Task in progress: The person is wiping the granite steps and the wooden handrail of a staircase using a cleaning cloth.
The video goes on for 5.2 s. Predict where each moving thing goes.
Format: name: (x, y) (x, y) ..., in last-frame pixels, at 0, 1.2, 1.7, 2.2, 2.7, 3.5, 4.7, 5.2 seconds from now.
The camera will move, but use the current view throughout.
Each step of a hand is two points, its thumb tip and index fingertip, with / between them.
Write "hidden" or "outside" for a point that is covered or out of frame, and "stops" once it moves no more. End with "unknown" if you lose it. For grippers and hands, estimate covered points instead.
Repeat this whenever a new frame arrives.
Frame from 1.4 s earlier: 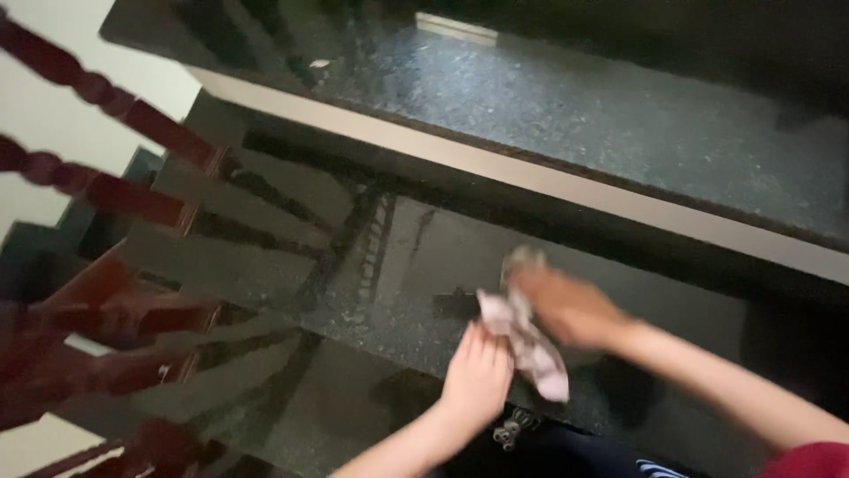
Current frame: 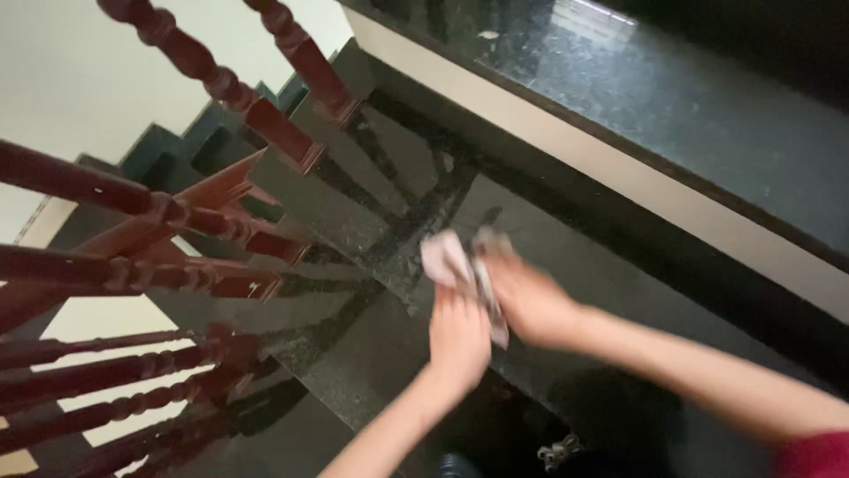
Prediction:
pale pink cloth: (454, 268) (400, 268) (355, 239) (321, 227) (301, 200) (445, 261) (586, 336) (640, 306)
grey-white cloth: (491, 252) (418, 228) (369, 200) (345, 187) (359, 178) (448, 202) (634, 353) (678, 328)
left hand: (478, 311)/(467, 281) (433, 295)/(417, 274) (397, 257)/(375, 236) (362, 233)/(334, 213) (345, 209)/(335, 208) (473, 281)/(461, 267) (596, 382)/(598, 352) (637, 349)/(636, 322)
right hand: (502, 282)/(483, 252) (430, 256)/(406, 228) (379, 227)/(358, 204) (355, 215)/(335, 195) (372, 209)/(357, 186) (455, 226)/(436, 201) (630, 399)/(621, 358) (662, 382)/(661, 337)

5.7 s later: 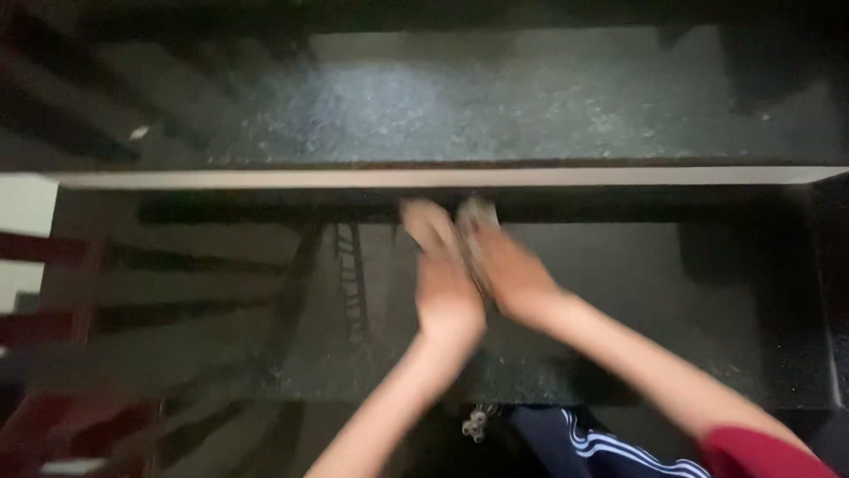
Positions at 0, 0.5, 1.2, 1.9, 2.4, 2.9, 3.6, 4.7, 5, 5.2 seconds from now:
pale pink cloth: (431, 231) (495, 220) (614, 287) (721, 229) (668, 370) (563, 335) (468, 249) (506, 363) (702, 405) (622, 396)
grey-white cloth: (478, 223) (544, 210) (658, 296) (785, 228) (733, 337) (610, 291) (509, 227) (565, 370) (772, 374) (670, 378)
left hand: (465, 277)/(446, 248) (529, 279)/(516, 250) (629, 342)/(630, 298) (717, 289)/(722, 258) (641, 398)/(654, 367) (546, 358)/(545, 341) (465, 301)/(463, 270) (501, 410)/(510, 383) (691, 429)/(711, 403) (616, 420)/(629, 387)
right hand: (491, 277)/(473, 240) (548, 270)/(538, 236) (640, 338)/(648, 307) (748, 262)/(761, 235) (715, 359)/(721, 341) (604, 333)/(593, 297) (496, 280)/(497, 249) (560, 410)/(555, 385) (732, 419)/(740, 391) (641, 414)/(642, 379)

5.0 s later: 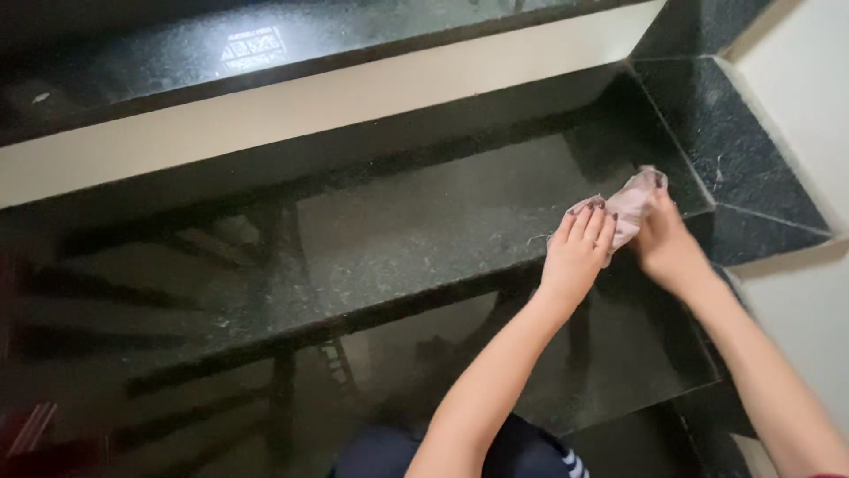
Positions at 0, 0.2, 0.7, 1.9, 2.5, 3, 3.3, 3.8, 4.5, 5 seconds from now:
pale pink cloth: (597, 223) (535, 239) (633, 211) (392, 286) (17, 432) (86, 403) (176, 387) (156, 385) (147, 376) (198, 362)
grey-white cloth: (645, 190) (565, 211) (681, 186) (436, 241) (80, 366) (223, 316) (215, 314) (239, 325) (241, 337) (245, 333)
left hand: (599, 248)/(601, 217) (538, 263)/(537, 228) (618, 226)/(619, 200) (381, 298)/(378, 273) (81, 377)/(59, 378) (96, 385)/(75, 392) (126, 397)/(104, 404) (130, 347)/(108, 355) (136, 369)/(120, 368) (139, 364)/(133, 355)
right hand: (636, 243)/(630, 215) (557, 252)/(546, 222) (671, 214)/(662, 194) (447, 285)/(426, 252) (121, 387)/(75, 375) (251, 344)/(208, 324) (243, 345)/(202, 325) (269, 351)/(237, 347) (263, 335)/(251, 324) (273, 336)/(254, 326)

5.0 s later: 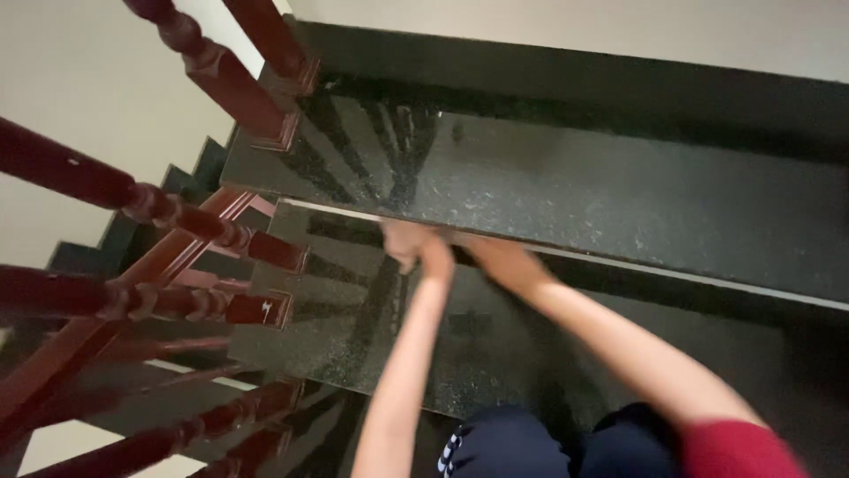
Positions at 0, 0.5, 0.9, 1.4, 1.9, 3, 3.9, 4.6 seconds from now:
pale pink cloth: (403, 242) (431, 259) (485, 276) (564, 282) (554, 283) (602, 302) (761, 461) outside
grey-white cloth: (455, 236) (649, 291) (559, 281) (786, 320) (830, 336) outside (835, 458) outside
left hand: (363, 219)/(357, 208) (465, 254)/(467, 243) (513, 277)/(511, 267) (574, 254)/(575, 248) (583, 276)/(587, 266) (625, 319)/(612, 312) (729, 472)/(772, 451) outside
right hand: (479, 253)/(464, 234) (683, 314)/(651, 290) (578, 294)/(561, 270) (766, 344)/(788, 308) (828, 327)/(820, 307) outside (793, 463)/(822, 442) outside

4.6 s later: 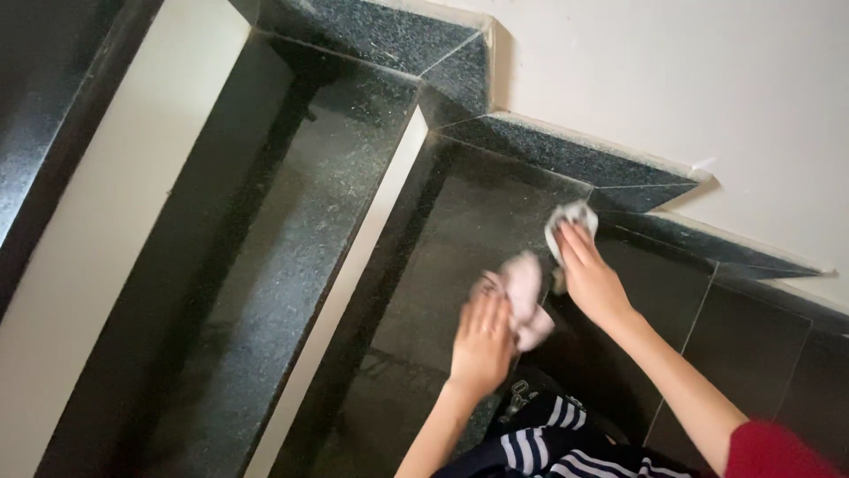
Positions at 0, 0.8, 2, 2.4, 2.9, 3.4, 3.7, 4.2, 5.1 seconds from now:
pale pink cloth: (517, 300) (477, 287) (475, 299) (439, 364) (393, 387) (395, 385) (392, 388) (390, 390) (386, 393)
grey-white cloth: (570, 231) (498, 244) (448, 208) (486, 189) (436, 262) (406, 299) (455, 174) (436, 183) (444, 293)
left hand: (510, 335)/(502, 294) (492, 329)/(483, 293) (478, 332)/(470, 301) (426, 393)/(436, 359) (394, 432)/(385, 382) (394, 433)/(387, 385) (392, 435)/(383, 390) stops
right hand: (570, 265)/(554, 235) (502, 276)/(489, 259) (455, 227)/(443, 218) (493, 194)/(485, 182) (441, 269)/(435, 250) (418, 306)/(394, 291) (452, 194)/(447, 182) (438, 210)/(432, 193) (468, 309)/(449, 293)

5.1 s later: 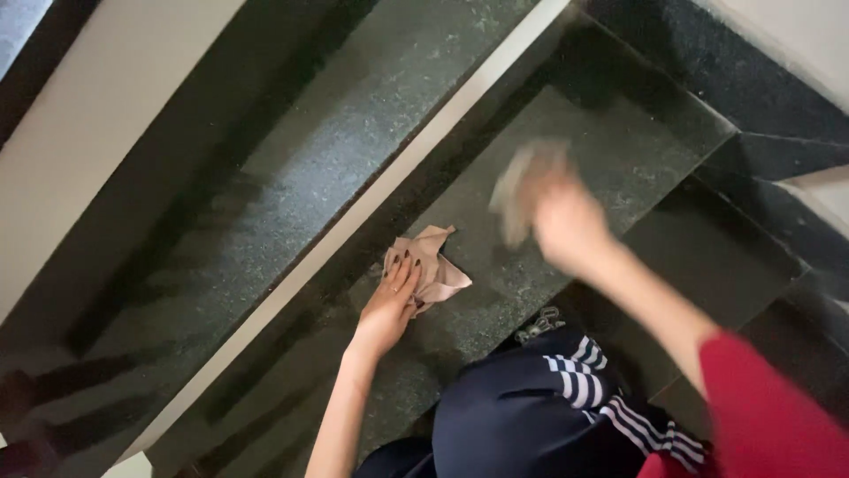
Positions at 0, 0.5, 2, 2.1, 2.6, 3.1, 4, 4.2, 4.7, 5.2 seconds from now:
pale pink cloth: (424, 268) (409, 245) (420, 349) (416, 354) (399, 364) (326, 335) (316, 375) (361, 408) (305, 398) (244, 398)
grey-white cloth: (528, 186) (485, 119) (408, 307) (407, 298) (389, 332) (354, 260) (309, 353) (344, 382) (287, 377) (234, 374)
left hand: (412, 305)/(419, 266) (410, 279)/(400, 246) (425, 371)/(413, 348) (417, 371)/(407, 344) (409, 386)/(403, 374) (349, 350)/(321, 338) (352, 383)/(318, 372) (388, 420)/(357, 405) (341, 398)/(309, 394) (277, 403)/(252, 397)
right hand: (548, 210)/(534, 187) (487, 151)/(483, 131) (446, 323)/(413, 314) (447, 308)/(409, 308) (428, 348)/(401, 346) (381, 277)/(358, 264) (342, 374)/(318, 364) (377, 391)/(346, 392) (324, 396)/(293, 384) (273, 386)/(239, 383)

